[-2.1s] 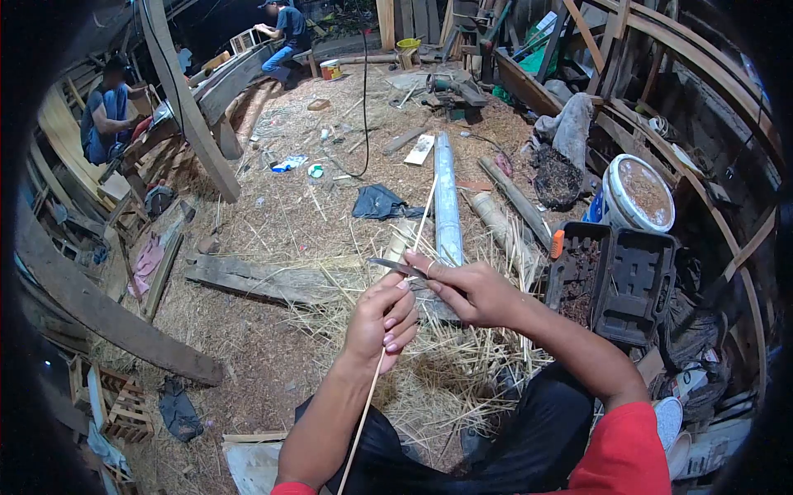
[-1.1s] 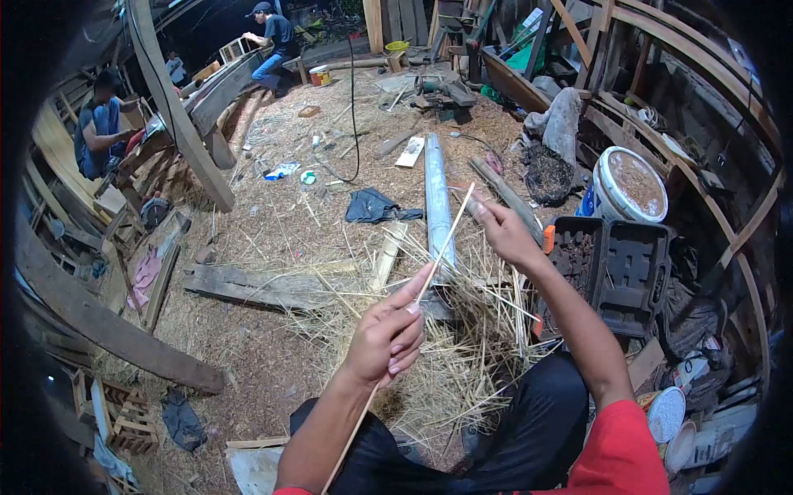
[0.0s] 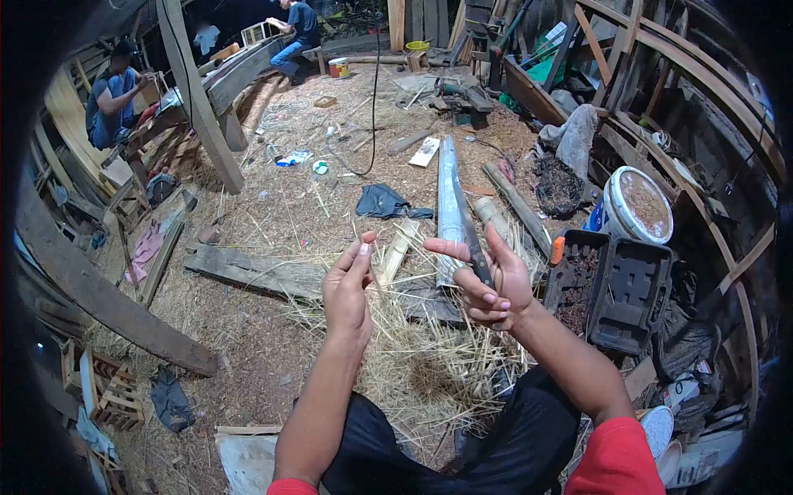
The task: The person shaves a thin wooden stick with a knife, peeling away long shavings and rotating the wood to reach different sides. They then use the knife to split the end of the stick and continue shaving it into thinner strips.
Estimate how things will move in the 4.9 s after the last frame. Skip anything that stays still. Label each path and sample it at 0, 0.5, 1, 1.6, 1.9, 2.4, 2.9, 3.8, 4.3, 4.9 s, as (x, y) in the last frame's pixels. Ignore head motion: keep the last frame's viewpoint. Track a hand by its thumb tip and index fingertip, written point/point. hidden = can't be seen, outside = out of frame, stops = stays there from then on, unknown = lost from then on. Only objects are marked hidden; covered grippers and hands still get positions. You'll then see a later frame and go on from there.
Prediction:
thin wooden stick: (368, 266) (411, 230) (462, 230) (489, 242) (436, 231) (430, 229) (456, 241) (438, 231) (470, 257) (435, 226)
knife with dark handle: (472, 241) (481, 231) (521, 210) (538, 207) (480, 226) (423, 256) (532, 202) (422, 280) (521, 197) (428, 272)
left hand: (366, 245)/(369, 231) (372, 249)/(385, 238) (382, 250)/(407, 245) (438, 314)/(452, 284) (418, 285)/(429, 257) (398, 285)/(417, 254) (424, 301)/(441, 266) (410, 284)/(428, 258) (427, 314)/(450, 281) (413, 282)/(425, 250)
right hand: (493, 223)/(426, 246) (464, 235)/(456, 248) (502, 209)/(491, 209) (513, 208)/(514, 193) (475, 234)/(476, 207) (446, 288)/(418, 245) (534, 202)/(534, 168) (452, 299)/(425, 264) (510, 216)/(508, 180) (450, 296)/(433, 251)

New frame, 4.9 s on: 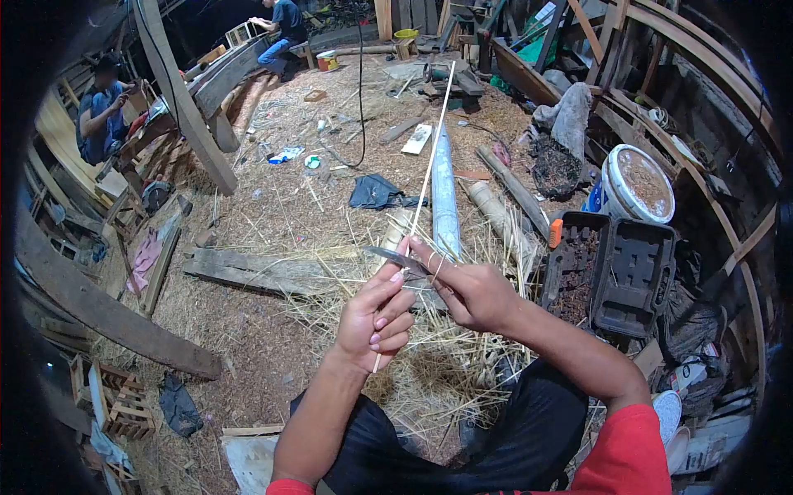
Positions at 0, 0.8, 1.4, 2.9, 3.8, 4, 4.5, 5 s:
thin wooden stick: (416, 217) (445, 237) (426, 225) (449, 242) (396, 225) (315, 203) (304, 205) (302, 238)
knife with dark handle: (413, 265) (470, 209) (413, 276) (468, 227) (475, 232) (456, 247) (432, 284) (444, 329)
left hand: (396, 277)/(408, 242) (418, 296)/(432, 263) (399, 282)/(415, 253) (420, 305)/(441, 273) (391, 261)/(402, 248) (353, 240)/(356, 234) (336, 235)/(339, 230) (297, 228)/(301, 224)
right hand: (438, 288)/(416, 242) (483, 216)/(471, 183) (441, 296)/(413, 256) (471, 245)/(465, 211) (457, 238)/(460, 235) (435, 261)/(436, 264) (417, 305)/(423, 304) (453, 338)/(450, 344)

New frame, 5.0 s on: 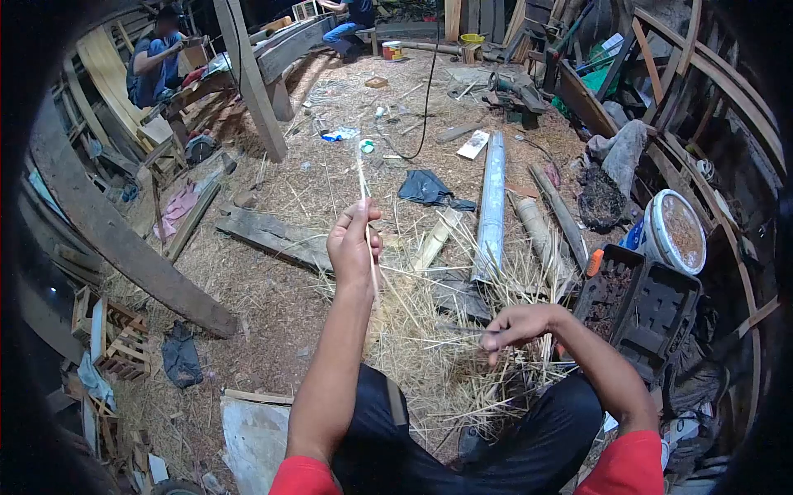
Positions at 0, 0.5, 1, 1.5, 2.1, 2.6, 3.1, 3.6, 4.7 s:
thin wooden stick: (365, 217) (431, 310) (447, 312) (450, 316) (448, 318) (452, 317) (441, 318) (464, 323) (438, 304)
knife with dark handle: (481, 333) (458, 265) (485, 246) (560, 227) (510, 243) (574, 219) (473, 266) (571, 214) (526, 261)
left hand: (364, 205)/(367, 202) (449, 264)/(462, 233) (463, 284)/(478, 255) (468, 286)/(481, 255) (466, 290)/(484, 261) (472, 291)/(490, 262) (460, 280)/(478, 258) (484, 302)/(502, 275) (451, 268)/(464, 236)
right hand: (489, 343)/(482, 348) (482, 296)/(463, 252) (506, 276)/(492, 233) (556, 230)/(555, 197) (524, 265)/(509, 223) (568, 219)/(567, 192) (502, 296)/(479, 252) (574, 226)/(574, 204) (544, 249)/(492, 234)

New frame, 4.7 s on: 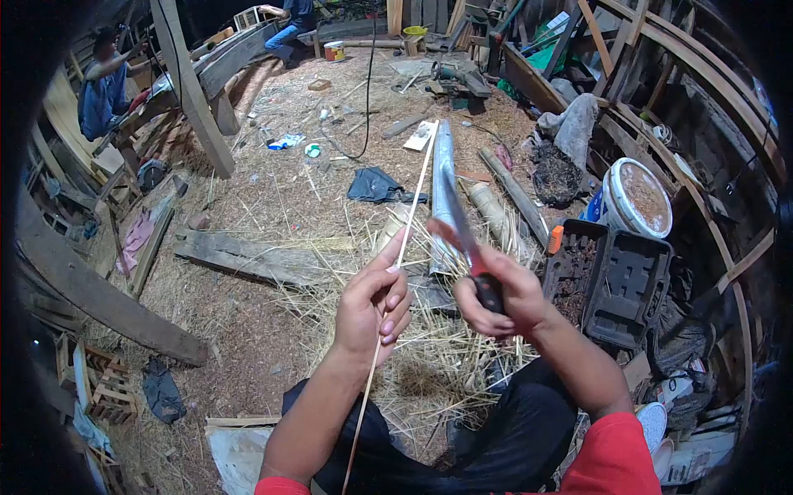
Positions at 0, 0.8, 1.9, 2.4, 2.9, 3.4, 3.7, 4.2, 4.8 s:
thin wooden stick: (387, 307) (387, 308) (409, 326) (393, 315) (418, 332) (388, 323) (394, 315) (396, 314) (427, 329)
knife with dark handle: (472, 251) (408, 267) (468, 224) (410, 281) (507, 207) (409, 277) (419, 269) (466, 247) (515, 202)
left hand: (393, 269)/(406, 232) (395, 270)/(411, 249) (424, 302)/(436, 267) (404, 279)/(420, 247) (433, 308)/(453, 273) (398, 280)/(414, 246) (404, 283)/(420, 249) (407, 282)/(418, 246) (438, 315)/(457, 276)
right hand: (490, 236)/(433, 227) (441, 288)/(408, 250) (479, 246)/(461, 203) (442, 302)/(417, 264) (503, 211)/(501, 178) (442, 307)/(411, 271) (451, 288)/(427, 251) (475, 263)/(458, 250) (510, 209)/(505, 182)

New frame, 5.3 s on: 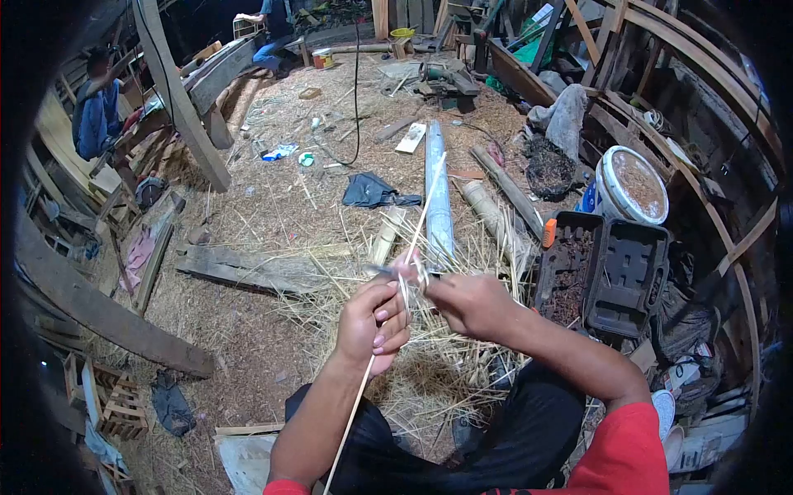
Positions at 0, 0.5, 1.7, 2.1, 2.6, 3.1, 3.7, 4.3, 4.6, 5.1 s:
thin wooden stick: (385, 323) (393, 326) (383, 322) (387, 325) (396, 323) (417, 328) (399, 318) (404, 317) (412, 336) (392, 240)
knife with dark handle: (411, 276) (507, 210) (461, 238) (409, 266) (490, 216) (505, 206) (428, 266) (434, 275) (497, 210) (500, 225)
left hand: (394, 287)/(412, 254) (405, 293)/(422, 263) (396, 281)/(411, 255) (400, 292)/(409, 261) (408, 289)/(423, 263) (429, 312)/(447, 284) (410, 293)/(419, 265) (410, 289)/(420, 265) (426, 314)/(440, 287) (396, 257)/(402, 248)
right hand: (436, 302)/(417, 279) (495, 215)/(491, 183) (467, 254)/(453, 228) (445, 294)/(416, 261) (482, 238)/(473, 204) (503, 219)/(494, 193) (457, 282)/(427, 247) (455, 296)/(431, 265) (499, 219)/(493, 187) (483, 231)/(482, 245)

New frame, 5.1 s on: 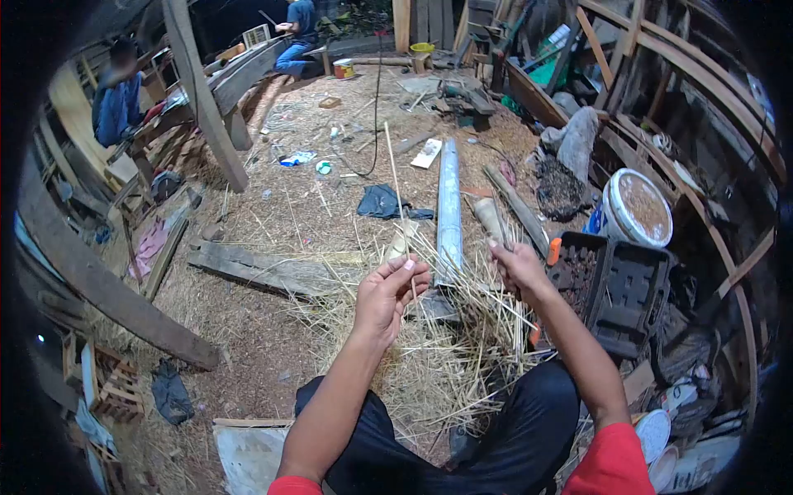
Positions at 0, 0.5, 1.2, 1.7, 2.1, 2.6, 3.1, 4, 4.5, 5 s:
thin wooden stick: (406, 247) (365, 223) (418, 222) (481, 228) (435, 241) (433, 231) (437, 223) (469, 271) (427, 231) (458, 259)
knife with dark handle: (507, 240) (445, 280) (465, 252) (496, 214) (474, 217) (436, 227) (453, 250) (513, 216) (411, 262) (534, 186)
left hand: (409, 263)/(415, 256) (386, 246)/(388, 243) (330, 241)/(332, 242) (411, 291)/(422, 279) (406, 288)/(421, 267) (403, 290)/(421, 261) (406, 286)/(420, 257) (434, 320)/(446, 294) (397, 286)/(411, 257) (412, 313)/(433, 284)
right hand: (490, 245)/(489, 259) (426, 296)/(426, 300) (452, 245)/(449, 252) (481, 216)/(473, 231) (464, 219)/(457, 223) (456, 258)/(435, 217) (466, 270)/(443, 233) (518, 222)/(515, 200) (436, 285)/(410, 249) (528, 188)/(527, 161)

